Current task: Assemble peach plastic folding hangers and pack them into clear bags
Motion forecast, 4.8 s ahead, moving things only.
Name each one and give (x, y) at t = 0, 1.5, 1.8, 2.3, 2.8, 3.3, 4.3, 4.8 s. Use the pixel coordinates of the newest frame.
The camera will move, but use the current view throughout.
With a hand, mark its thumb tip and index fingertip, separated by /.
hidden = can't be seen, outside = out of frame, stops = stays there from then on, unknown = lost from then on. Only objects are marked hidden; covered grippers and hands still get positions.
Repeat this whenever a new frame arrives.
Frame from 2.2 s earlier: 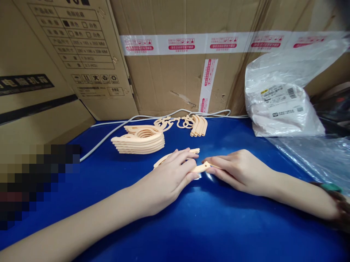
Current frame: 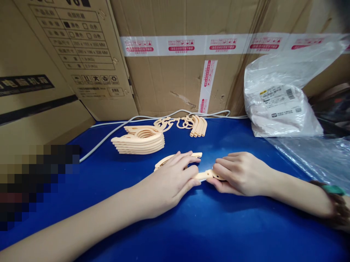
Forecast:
peach folding hanger: (203, 175) (199, 189) (197, 188) (189, 185) (187, 179) (191, 171) (207, 168) (198, 175)
left hand: (200, 182)/(197, 185) (193, 165)/(197, 150) (193, 165)/(198, 150) (191, 167)/(196, 152) (190, 170)/(196, 155) (192, 169)/(199, 157) (190, 171)/(198, 152) (198, 197)/(200, 150)
right hand: (208, 178)/(222, 179) (224, 217)/(211, 174) (213, 214)/(205, 189) (211, 207)/(197, 192) (211, 198)/(196, 189) (206, 176)/(201, 170) (210, 155)/(211, 151) (206, 198)/(191, 167)

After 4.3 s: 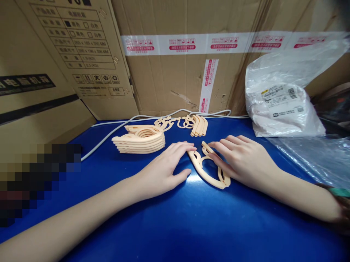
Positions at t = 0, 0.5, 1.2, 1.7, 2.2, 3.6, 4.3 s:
peach folding hanger: (208, 167) (199, 174) (198, 161) (200, 157) (201, 155) (139, 130) (139, 131)
left hand: (191, 170)/(199, 151) (199, 196)/(201, 149) (192, 173)/(205, 139) (193, 175)/(198, 140) (186, 167)/(201, 137) (133, 138)/(140, 120) (134, 137)/(142, 121)
right hand: (210, 155)/(212, 150) (207, 198)/(192, 166) (208, 152)/(211, 160) (209, 150)/(213, 160) (216, 136)/(216, 156) (206, 176)/(196, 165) (205, 175)/(195, 165)

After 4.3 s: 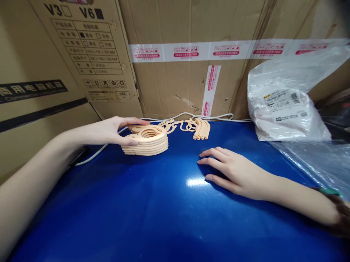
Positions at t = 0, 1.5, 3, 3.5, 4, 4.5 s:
peach folding hanger: (145, 133) (151, 131) (155, 131) (155, 130) (156, 131) (146, 132)
left hand: (141, 139)/(147, 124) (158, 146)/(166, 117) (158, 147)/(171, 122) (158, 147)/(171, 121) (159, 149)/(171, 121) (182, 151)/(189, 144)

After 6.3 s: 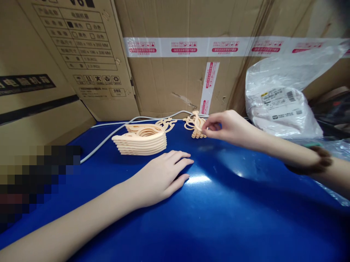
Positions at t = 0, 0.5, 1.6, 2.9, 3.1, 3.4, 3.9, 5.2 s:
peach hanger hook: (197, 126) (214, 145) (218, 145) (211, 155) (212, 160) (211, 161) (209, 173) (222, 146)
curved peach hanger arm: hidden hidden (205, 130) (199, 190) (186, 177) (186, 169) (181, 160) (196, 181)
left hand: (190, 176)/(194, 165) (198, 156)/(195, 153) (195, 128)/(192, 127) (195, 166)/(200, 166) (190, 165)/(208, 162) (192, 167)/(211, 160) (197, 165)/(201, 158) (198, 178)/(215, 155)
right hand: (203, 131)/(203, 134) (222, 155)/(222, 159) (228, 155)/(227, 158) (227, 165)/(224, 168) (226, 167)/(223, 170) (226, 168)/(222, 170) (227, 176)/(223, 182) (225, 153)/(224, 153)

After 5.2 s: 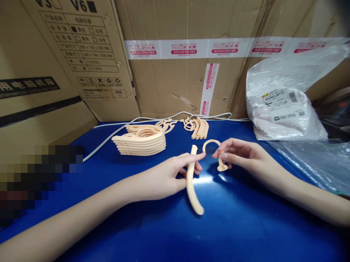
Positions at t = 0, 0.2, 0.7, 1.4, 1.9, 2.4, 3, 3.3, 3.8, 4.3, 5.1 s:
peach hanger hook: (218, 148) (215, 148) (207, 148) (202, 148) (208, 149) (209, 150) (208, 148) (209, 149) (208, 150) stops
curved peach hanger arm: (190, 182) (203, 183) (188, 165) (179, 171) (178, 171) (175, 168) (174, 168) (174, 169) (172, 167) stops
left hand: (192, 179)/(210, 156) (197, 179)/(201, 176) (183, 169)/(182, 172) (182, 170)/(181, 177) (188, 171)/(180, 178) (188, 169)/(185, 176) (188, 172)/(186, 177) (188, 172)/(188, 177) (188, 172)/(187, 175) (186, 173)/(186, 174) (190, 175)/(184, 175)
right hand: (219, 155)/(219, 154) (217, 159)/(218, 160) (206, 160)/(206, 160) (200, 159)/(200, 155) (202, 160)/(201, 151) (204, 159)/(199, 149) (203, 160)/(199, 158) (203, 163)/(199, 161) (202, 166)/(199, 164) (199, 166)/(199, 166) (199, 168)/(199, 170)

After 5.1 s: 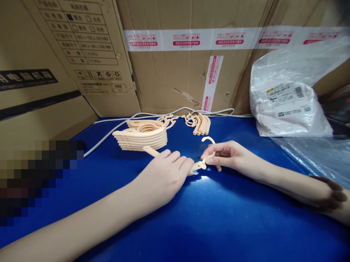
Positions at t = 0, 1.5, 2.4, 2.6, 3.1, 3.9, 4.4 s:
peach hanger hook: (212, 147) (211, 149) (214, 150) (214, 150) (215, 150) (191, 141) (187, 140)
curved peach hanger arm: (173, 162) (173, 166) (169, 164) (169, 163) (170, 168) (166, 190) (164, 189)
left hand: (194, 170)/(188, 170) (190, 173)/(188, 174) (187, 170)/(191, 165) (188, 169)/(191, 163) (191, 172)/(193, 169) (191, 170)/(194, 163) (191, 164)/(194, 159)
right hand: (203, 162)/(203, 164) (205, 160)/(202, 166) (205, 162)/(201, 163) (206, 164)/(201, 162) (206, 168)/(201, 164) (210, 113)/(214, 122) (203, 120)/(206, 119)

